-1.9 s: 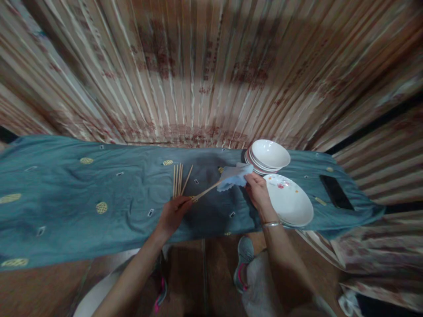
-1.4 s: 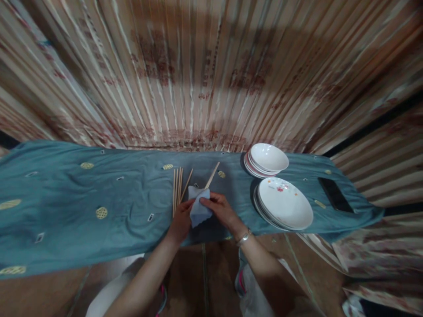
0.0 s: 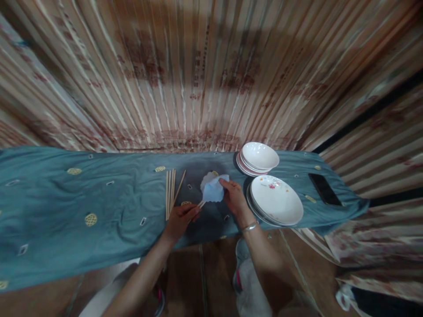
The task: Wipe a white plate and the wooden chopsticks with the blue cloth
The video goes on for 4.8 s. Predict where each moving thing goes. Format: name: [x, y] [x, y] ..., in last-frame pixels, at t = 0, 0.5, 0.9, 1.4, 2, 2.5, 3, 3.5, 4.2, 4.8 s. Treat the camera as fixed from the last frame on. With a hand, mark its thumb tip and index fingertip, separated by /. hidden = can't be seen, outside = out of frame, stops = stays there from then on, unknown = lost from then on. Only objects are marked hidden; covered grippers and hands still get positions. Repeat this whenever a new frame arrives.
light blue cloth: [213, 188] [224, 185] [217, 203] [221, 209] [226, 207] [234, 215] [226, 215] [227, 204] [206, 204] [199, 204]
pair of wooden chopsticks: [202, 203] [203, 199] [204, 207] [211, 189] [219, 183] [222, 179] [224, 181] [223, 185] stops
left hand: [201, 208]/[202, 211] [192, 208]/[195, 210] [194, 209]/[196, 213] [203, 202]/[207, 187] [220, 200]/[225, 188] [225, 196]/[225, 185] [220, 198]/[225, 186] [209, 194]/[213, 183] [175, 206]/[174, 202] [171, 207]/[172, 206]
right hand: [219, 180]/[219, 181] [226, 188]/[222, 182] [218, 210]/[211, 204] [219, 200]/[221, 201] [225, 197]/[223, 192] [231, 196]/[224, 197] [230, 199]/[226, 193] [231, 196]/[223, 187] [208, 199]/[210, 202] [201, 201]/[200, 197]

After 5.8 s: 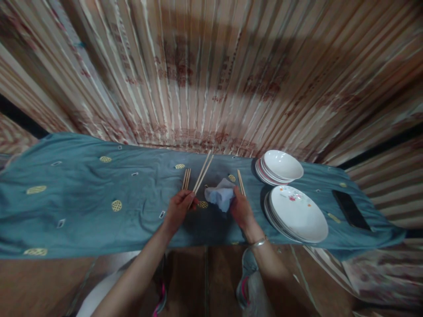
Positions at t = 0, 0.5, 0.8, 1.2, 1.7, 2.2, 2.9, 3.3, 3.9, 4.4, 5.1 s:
light blue cloth: [221, 194] [207, 192] [208, 194] [208, 196] [217, 194] [213, 202] [235, 187] [220, 197] [222, 195] [237, 186] [227, 191]
pair of wooden chopsticks: [200, 179] [191, 165] [218, 178] [215, 180] [221, 188] [220, 186] [223, 201] [223, 192] [222, 196] [225, 202] [223, 197]
left hand: [196, 193]/[195, 199] [191, 184]/[190, 187] [208, 197]/[208, 200] [209, 196]/[208, 203] [213, 202]/[211, 206] [212, 201]/[207, 209] [216, 210]/[211, 214] [218, 207]/[211, 209] [217, 208]/[213, 213] [218, 210]/[215, 219] [215, 207]/[214, 214]
right hand: [235, 184]/[223, 186] [219, 191]/[210, 191] unknown

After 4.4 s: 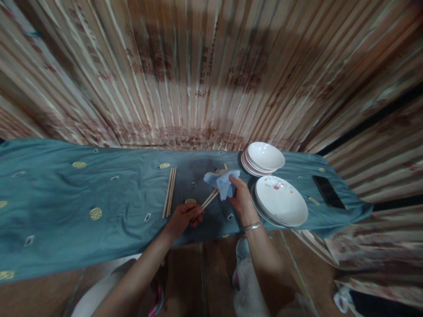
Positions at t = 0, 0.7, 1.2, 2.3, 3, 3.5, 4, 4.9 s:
light blue cloth: [222, 181] [212, 188] [223, 183] [202, 195] [214, 186] [201, 195] [214, 187] [199, 197]
pair of wooden chopsticks: [210, 198] [208, 194] [209, 196] [205, 182] [207, 197] [206, 189] [206, 198] [204, 186]
left hand: [204, 207]/[202, 216] [201, 204]/[201, 212] [201, 205]/[198, 212] [198, 200]/[197, 204] [203, 205]/[202, 212] [200, 203]/[198, 210] [202, 205]/[200, 214] [199, 203]/[196, 209]
right hand: [228, 176]/[228, 176] [218, 181]/[217, 180] [229, 176]/[228, 176] [207, 189]/[205, 190] [221, 179]/[218, 177] [206, 188]/[204, 189] [220, 179]/[218, 177] [202, 190]/[200, 191]

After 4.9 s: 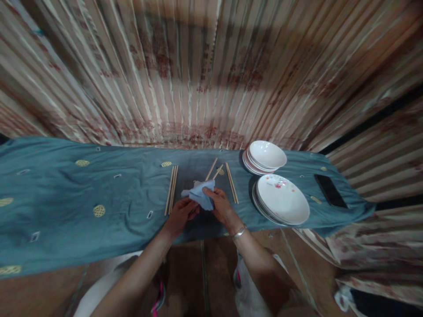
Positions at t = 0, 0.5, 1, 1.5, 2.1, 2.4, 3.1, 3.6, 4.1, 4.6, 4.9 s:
light blue cloth: [200, 195] [211, 187] [210, 188] [211, 188] [209, 189] [199, 197] [208, 207] [204, 211] [208, 210] [218, 205] [218, 194]
pair of wooden chopsticks: [206, 184] [208, 192] [207, 193] [209, 193] [207, 192] [204, 185] [207, 187] [195, 203] [198, 204] [196, 200] [189, 182]
left hand: [201, 201]/[198, 207] [203, 203]/[203, 211] [204, 204]/[203, 211] [204, 204]/[202, 210] [203, 204]/[203, 211] [200, 201]/[196, 211] [186, 198]/[190, 195] [190, 203]/[195, 199] [192, 205]/[197, 203] [181, 199]/[184, 203] [181, 197]/[184, 200]
right hand: [204, 188]/[202, 189] [215, 180]/[213, 179] [215, 180]/[214, 179] [216, 180]/[215, 179] [215, 180]/[213, 181] [202, 190]/[200, 191] [208, 199]/[212, 204] [210, 207]/[208, 210] [213, 207]/[211, 210] [222, 201]/[222, 204] [222, 191]/[226, 200]

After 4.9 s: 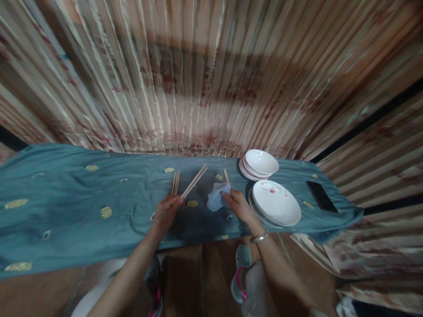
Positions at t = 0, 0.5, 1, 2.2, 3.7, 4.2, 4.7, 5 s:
light blue cloth: [217, 196] [200, 201] [213, 187] [214, 189] [214, 199] stops
pair of wooden chopsticks: [191, 186] [203, 198] [207, 207] [207, 204] [204, 200] [207, 201] [225, 180] [228, 177]
left hand: [183, 199]/[186, 202] [202, 210]/[203, 217] [206, 214]/[208, 220] [204, 213]/[205, 219] [193, 204]/[194, 208] [196, 201]/[198, 202] [213, 199]/[216, 187] [225, 206]/[229, 196]
right hand: [221, 193]/[225, 202] [202, 198]/[202, 204] [219, 182]/[217, 185] [220, 184]/[218, 185] [220, 196]/[214, 191] [217, 204]/[215, 206] [231, 194]/[229, 191] [234, 191]/[234, 194]

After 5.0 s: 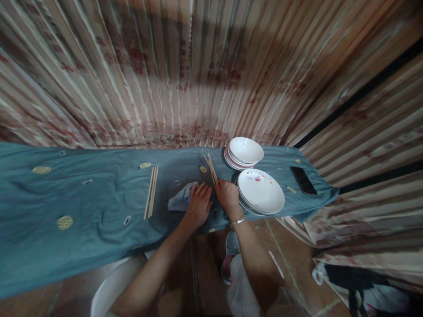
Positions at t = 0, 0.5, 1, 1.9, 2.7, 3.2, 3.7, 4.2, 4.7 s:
light blue cloth: [181, 199] [181, 199] [181, 199] [184, 200] [184, 200] [183, 200] [184, 200] [185, 189] [185, 195]
pair of wooden chopsticks: [211, 170] [217, 173] [215, 177] [215, 181] stops
pair of wooden chopsticks: [149, 192] [149, 192] [149, 192] [149, 192] [149, 192] [138, 194] [147, 190] [159, 185] [173, 177]
left hand: [210, 201]/[213, 189] [212, 201]/[218, 190] [212, 201]/[219, 189] [161, 194]/[163, 188] [148, 206]/[149, 199] [149, 207]/[151, 201] unknown
right hand: [219, 184]/[219, 187] [220, 184]/[221, 187] [219, 184]/[221, 188] [188, 194]/[194, 191] [190, 196]/[193, 192] [191, 194]/[191, 190] [191, 187]/[191, 189] [194, 180]/[186, 185] [186, 189]/[185, 188]

